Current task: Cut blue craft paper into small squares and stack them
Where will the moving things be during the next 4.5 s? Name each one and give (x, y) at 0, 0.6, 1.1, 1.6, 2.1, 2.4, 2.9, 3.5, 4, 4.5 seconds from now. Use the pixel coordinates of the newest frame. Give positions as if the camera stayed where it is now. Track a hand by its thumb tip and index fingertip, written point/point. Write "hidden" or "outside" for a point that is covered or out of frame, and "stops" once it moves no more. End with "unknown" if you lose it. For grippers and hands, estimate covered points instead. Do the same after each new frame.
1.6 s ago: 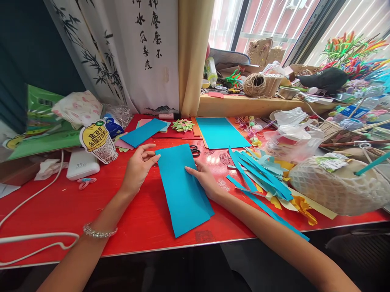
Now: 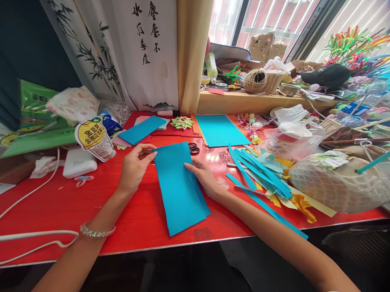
stack of blue paper sheets: (180, 187) (177, 176) (175, 165) (163, 153) (157, 147) (156, 145) (150, 138) (135, 132) (140, 134) (140, 134)
black-handled scissors: (193, 149) (193, 149) (193, 149) (189, 150) (190, 157) (189, 175) (193, 165) (190, 171) stops
left hand: (157, 153)/(158, 148) (169, 160)/(169, 155) (171, 162)/(171, 158) (162, 158)/(161, 156) (158, 154)/(157, 150) (157, 152)/(157, 148) (153, 149)/(151, 145) (142, 144)/(137, 140) (145, 146)/(141, 142) (145, 146)/(143, 141)
right hand: (187, 163)/(182, 162) (187, 164)/(182, 163) (188, 163)/(185, 163) (196, 150)/(189, 146) (190, 162)/(196, 161) (191, 176)/(191, 165) (189, 166)/(186, 159) (185, 178)/(179, 175) (185, 178)/(179, 175) (183, 175)/(178, 175)

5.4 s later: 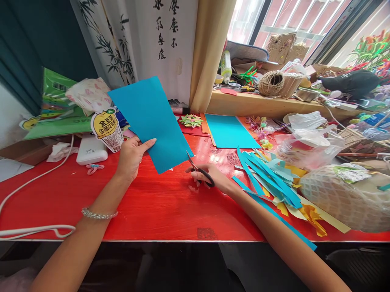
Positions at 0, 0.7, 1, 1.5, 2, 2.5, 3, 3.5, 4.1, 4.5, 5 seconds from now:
black-handled scissors: (199, 170) (198, 171) (197, 171) (197, 171) (197, 170) (209, 153) (205, 161) (197, 170) stops
right hand: (190, 174)/(186, 174) (189, 174)/(193, 182) (189, 173)/(195, 183) (189, 174)/(196, 183) (188, 172)/(193, 183) (208, 156)/(193, 160) (197, 163)/(200, 174) (190, 173)/(194, 184) (189, 172)/(196, 185) (190, 173)/(195, 185) (188, 173)/(193, 181)

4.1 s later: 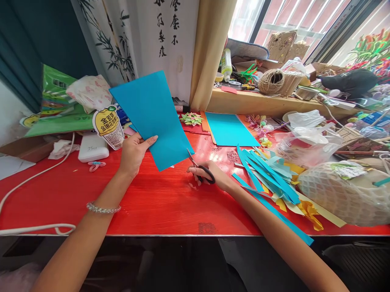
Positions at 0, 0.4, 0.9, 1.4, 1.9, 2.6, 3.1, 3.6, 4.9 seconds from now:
stack of blue paper sheets: (154, 121) (153, 120) (152, 121) (167, 134) (168, 136) (157, 124) (178, 142) (184, 157) (182, 156)
black-handled scissors: (199, 167) (199, 167) (198, 167) (204, 156) (208, 157) (210, 156) (207, 158) (210, 156) (206, 159)
left hand: (159, 137)/(156, 132) (159, 137)/(156, 133) (157, 137)/(154, 131) (167, 144)/(165, 139) (168, 146)/(168, 141) (162, 139)/(159, 132) (175, 149)/(174, 145) (184, 159)/(185, 155) (184, 162)/(182, 158)
right hand: (191, 169)/(197, 181) (191, 169)/(196, 181) (190, 170)/(194, 178) (196, 164)/(195, 156) (198, 166)/(196, 155) (199, 158)/(200, 155) (196, 166)/(201, 158) (197, 163)/(205, 158) (195, 165)/(202, 161)

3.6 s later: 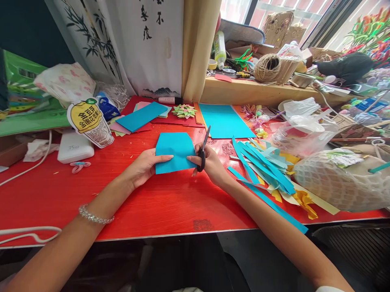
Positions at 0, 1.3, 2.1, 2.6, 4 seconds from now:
stack of blue paper sheets: (175, 152) (173, 152) (174, 152) (171, 155) (169, 146)
black-handled scissors: (202, 150) (199, 154) stops
left hand: (175, 156)/(177, 150) (175, 158)/(174, 153) (174, 157)/(174, 153) (167, 154)/(165, 149) (168, 149)/(167, 142)
right hand: (189, 158)/(198, 153) (187, 161)/(195, 156) (186, 161)/(195, 157) (184, 167)/(192, 161) (185, 163)/(193, 159)

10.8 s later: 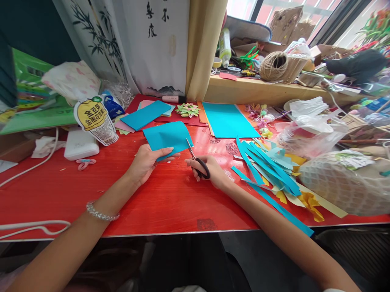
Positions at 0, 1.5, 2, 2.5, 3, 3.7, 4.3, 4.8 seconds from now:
stack of blue paper sheets: (168, 140) (172, 143) (171, 142) (172, 144) (174, 145) (177, 146) (190, 157) (186, 167)
black-handled scissors: (196, 160) (197, 160) (196, 160) (198, 160) (199, 160) (218, 141) (214, 143) (210, 147)
left hand: (176, 148)/(174, 148) (178, 152)/(176, 151) (178, 152)/(177, 151) (180, 154)/(178, 154) (180, 155)/(181, 154) (180, 158)/(181, 156) (185, 163)/(188, 159) (181, 154)/(181, 150)
right hand: (187, 160)/(194, 173) (189, 160)/(188, 169) (188, 161)/(195, 175) (188, 159)/(191, 171) (189, 158)/(190, 169) (214, 135)/(204, 142) (203, 152)/(199, 138) (199, 154)/(197, 141)

